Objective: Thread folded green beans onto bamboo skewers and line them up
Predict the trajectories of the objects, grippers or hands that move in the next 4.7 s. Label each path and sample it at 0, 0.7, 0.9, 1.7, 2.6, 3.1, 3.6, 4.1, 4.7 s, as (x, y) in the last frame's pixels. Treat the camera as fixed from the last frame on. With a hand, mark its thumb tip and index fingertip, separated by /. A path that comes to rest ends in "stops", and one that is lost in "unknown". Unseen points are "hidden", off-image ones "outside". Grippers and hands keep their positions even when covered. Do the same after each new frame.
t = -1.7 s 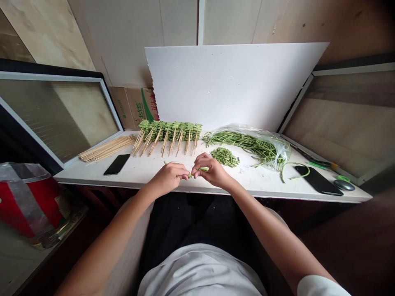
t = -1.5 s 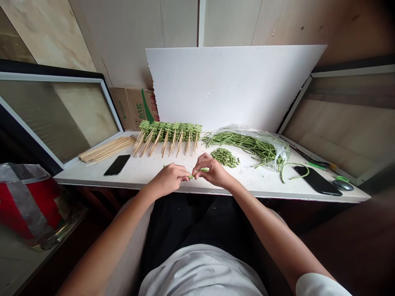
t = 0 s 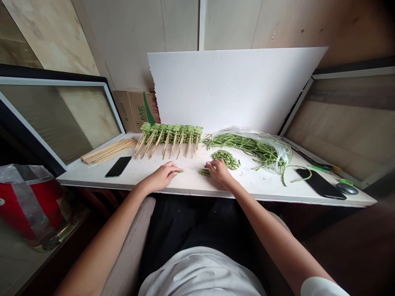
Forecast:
bunch of green bean segments: (204, 172) (191, 169) (196, 170) (197, 170) (196, 174) (198, 171) (197, 175) (196, 171) (194, 172)
left hand: (179, 172)/(184, 171) (188, 172)/(189, 167) (186, 169)/(188, 168) (186, 170)/(189, 168) (185, 172)/(187, 181) (186, 168)/(189, 170) (188, 174)/(186, 181) (186, 169)/(187, 168) (185, 168)/(188, 172)
right hand: (206, 161)/(205, 167) (191, 169)/(192, 168) (190, 171)/(190, 168) (189, 172)/(189, 169) (191, 174)/(189, 178) (189, 172)/(189, 170) (188, 177)/(189, 176) (189, 172)/(187, 168) (189, 171)/(188, 171)

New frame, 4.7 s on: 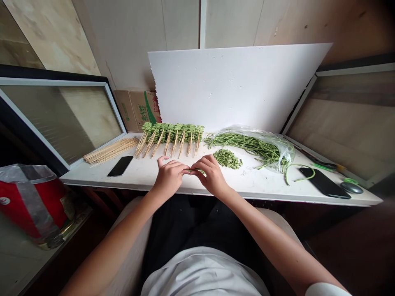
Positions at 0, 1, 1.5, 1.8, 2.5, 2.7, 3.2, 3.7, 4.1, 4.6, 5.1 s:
bunch of green bean segments: (196, 171) (206, 171) stops
long green bean: hidden hidden hidden hidden (190, 165) (190, 159) (194, 165) (190, 169) (192, 172) (201, 173) (198, 176)
left hand: (187, 167)/(190, 172) (166, 159)/(169, 161) (173, 167)/(176, 169) (178, 171)/(180, 171) (183, 164)/(181, 154) (184, 162)/(182, 159) (192, 170)/(192, 178) (193, 171)/(194, 171) (194, 173)/(192, 179) (192, 175)/(192, 182) (193, 181)/(193, 187)
right hand: (191, 170)/(190, 170) (214, 152)/(213, 154) (207, 168)/(206, 168) (204, 170)/(204, 170) (193, 167)/(193, 164) (195, 163)/(196, 158) (193, 168)/(193, 159) (196, 167)/(195, 167) (194, 169)/(192, 171) (193, 171)/(193, 175) (193, 179)/(194, 179)

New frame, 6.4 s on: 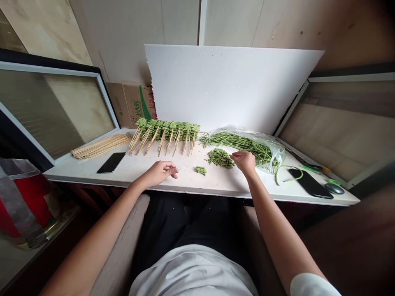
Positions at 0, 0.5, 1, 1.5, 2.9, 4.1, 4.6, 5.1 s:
left hand: (180, 170)/(177, 175) (178, 166)/(176, 172) (179, 166)/(178, 172) (180, 168)/(180, 170) (184, 166)/(183, 164) (95, 159)/(97, 158) (102, 156)/(103, 155) unknown
right hand: (231, 156)/(232, 156) (233, 156)/(237, 162) (236, 150)/(232, 158) (237, 151)/(233, 159) (189, 167)/(190, 165) (212, 150)/(217, 149) (207, 152)/(212, 150) (216, 156)/(220, 153)

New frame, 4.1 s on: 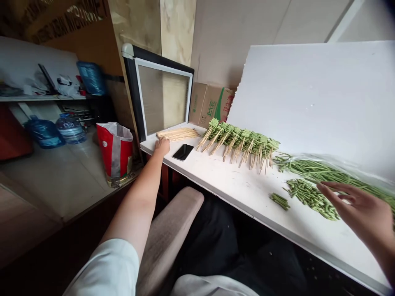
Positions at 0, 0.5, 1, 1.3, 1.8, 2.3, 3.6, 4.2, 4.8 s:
short green bean piece: hidden hidden hidden (371, 182) (384, 174) outside outside outside outside
bamboo skewer: hidden hidden hidden (177, 118) (233, 128) (281, 151) (285, 173) stops
right hand: (315, 186)/(320, 186) (306, 186)/(311, 185) (320, 196)/(326, 195) (369, 185)/(369, 187) (391, 177)/(376, 178) outside outside outside outside

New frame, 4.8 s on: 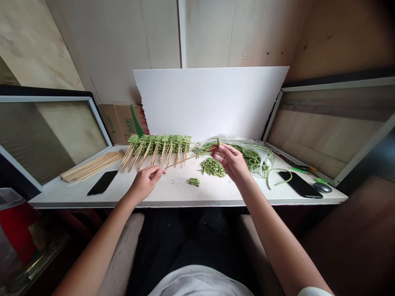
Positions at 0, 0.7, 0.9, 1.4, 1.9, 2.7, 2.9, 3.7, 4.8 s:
short green bean piece: (218, 143) (216, 143) (216, 143) (213, 145) (215, 144) (215, 143) (213, 145) (211, 145) (205, 151)
left hand: (164, 170)/(165, 175) (158, 167)/(158, 170) (158, 167)/(159, 172) (157, 169)/(159, 175) (159, 169)/(160, 173) (159, 169)/(160, 170) (154, 172)/(159, 173) (156, 170)/(157, 172) (161, 172)/(163, 173)
right hand: (220, 146)/(218, 144) (217, 146)/(217, 146) (217, 147)/(215, 147) (214, 149)/(213, 148) (216, 146)/(215, 147) (216, 146)/(215, 147) (213, 149)/(212, 148) (212, 149)/(211, 148) (206, 153)/(205, 155)

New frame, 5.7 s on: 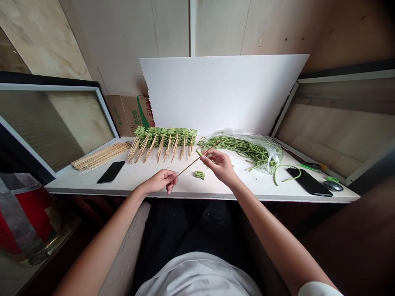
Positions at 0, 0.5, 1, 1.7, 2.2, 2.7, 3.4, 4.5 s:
short green bean piece: (200, 155) (202, 154) (195, 154) (192, 148) (202, 149) stops
bamboo skewer: (192, 164) (195, 159) (189, 157) (187, 151) (193, 153) (192, 154) stops
short green bean piece: hidden hidden hidden (207, 162) (227, 137) (225, 137) (226, 137) (224, 139)
left hand: (179, 175)/(174, 184) (176, 172)/(176, 178) (172, 168)/(176, 174) (168, 164)/(172, 167) (172, 166)/(174, 164) (170, 166)/(172, 164) stops
right hand: (202, 157)/(201, 157) (202, 158)/(202, 156) (198, 169)/(197, 163) (204, 162)/(204, 162) (228, 140)/(222, 142) stops

